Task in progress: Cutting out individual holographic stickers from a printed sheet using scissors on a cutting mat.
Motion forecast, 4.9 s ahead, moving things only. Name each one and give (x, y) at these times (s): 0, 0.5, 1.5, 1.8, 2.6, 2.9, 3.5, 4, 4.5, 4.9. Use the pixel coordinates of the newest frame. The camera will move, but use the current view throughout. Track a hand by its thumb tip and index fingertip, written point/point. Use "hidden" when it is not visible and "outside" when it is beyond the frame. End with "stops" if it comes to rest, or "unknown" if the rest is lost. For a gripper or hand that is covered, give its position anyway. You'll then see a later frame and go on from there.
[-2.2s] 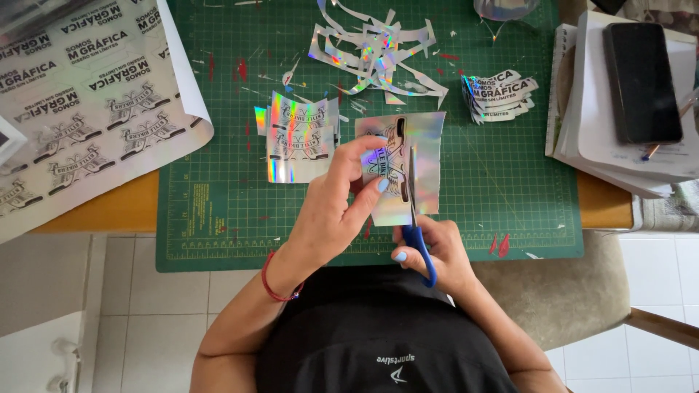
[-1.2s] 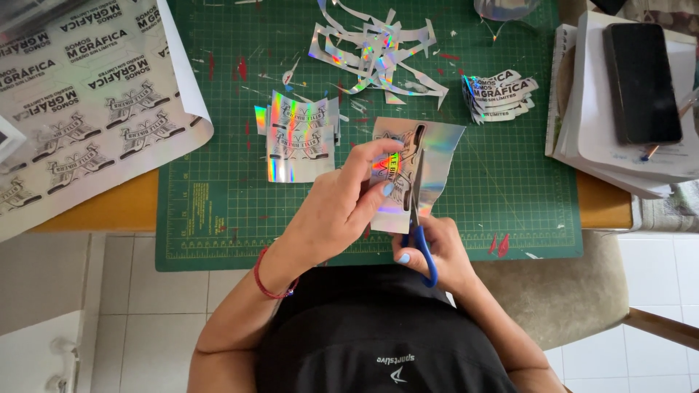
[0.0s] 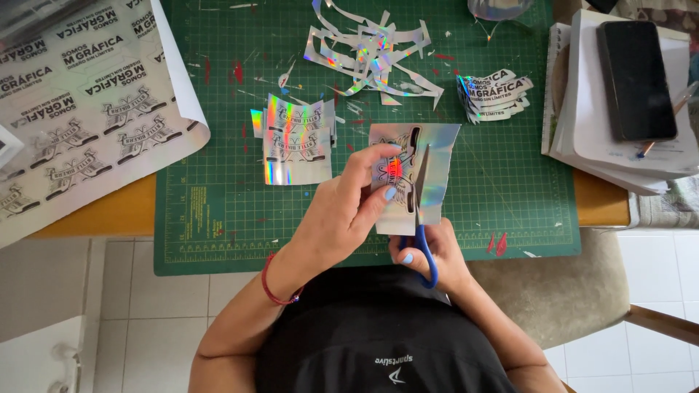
holographic sticker sheet piece with black logo: (411, 177) (408, 176) (402, 172) (408, 178) (417, 180) (418, 180) (420, 181) (419, 180) (421, 183) (406, 191)
left hand: (385, 190)/(394, 150) (374, 189)/(390, 148) (372, 184)/(391, 145) (377, 189)/(398, 150) (389, 196)/(402, 152) (392, 193)/(401, 152) (397, 194)/(403, 154) (395, 194)/(403, 153) (399, 195)/(394, 151) (377, 166)/(374, 194)
right hand: (394, 259)/(395, 260) (393, 258)/(401, 250) (399, 260)/(400, 243) (397, 266)/(401, 245) (402, 263)/(401, 242) (404, 260)/(400, 244) (402, 256)/(399, 254) (399, 252)/(405, 256) (400, 251)/(407, 256) (393, 258)/(399, 255)

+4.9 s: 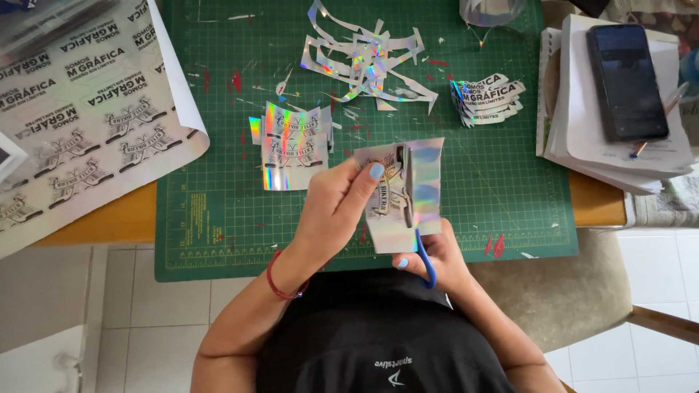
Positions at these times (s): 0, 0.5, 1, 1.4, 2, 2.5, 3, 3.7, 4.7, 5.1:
blue-handled scissors: (416, 223) (419, 224) (415, 222) (412, 221) (415, 221) (415, 221) (419, 220) (425, 219) (425, 215) (428, 213)
holographic sticker sheet piece with black logo: (401, 195) (405, 196) (402, 197) (400, 199) (403, 202) (403, 201) (408, 203) (416, 203) (427, 204) (424, 202)
left hand: (371, 171)/(370, 199) (379, 170)/(366, 208) (376, 170)/(365, 206) (380, 169)/(374, 198) (381, 171)/(371, 205) (381, 169)/(357, 207) (386, 175)/(372, 212) (388, 182)/(373, 213) (398, 187)/(384, 216) (393, 184)/(379, 214)
right hand: (390, 262)/(396, 258) (388, 257)/(390, 239) (385, 257)/(394, 248) (389, 262)/(397, 253) (385, 259)/(402, 253) (390, 261)/(408, 257) (386, 254)/(397, 240) (387, 253)/(398, 212) (419, 237)/(423, 213) (390, 247)/(397, 214)

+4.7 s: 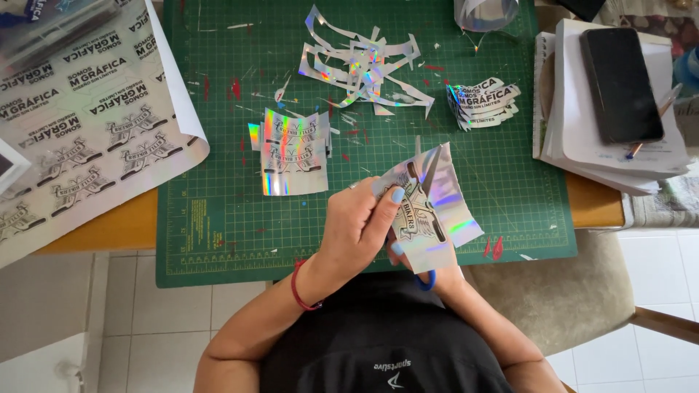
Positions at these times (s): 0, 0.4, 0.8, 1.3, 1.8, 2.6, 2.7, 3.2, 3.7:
holographic sticker sheet piece with black logo: (424, 207) (420, 206) (412, 208) (408, 209) (412, 213) (415, 212) (414, 213) (409, 213) (414, 217)
left hand: (395, 191)/(381, 220) (390, 189)/(377, 218) (383, 187)/(374, 216) (383, 183)/(371, 214) (390, 184)/(366, 221) (387, 188)/(374, 219) (387, 187)/(374, 218) (385, 186)/(366, 219) (390, 189)/(370, 224)
right hand: (417, 240)/(421, 216) (388, 250)/(395, 218) (392, 256)/(397, 224) (400, 249)/(417, 250) (394, 244)/(408, 235) (393, 247)/(399, 213) (387, 254)/(399, 221) (396, 246)/(410, 241) (386, 243)/(410, 230)

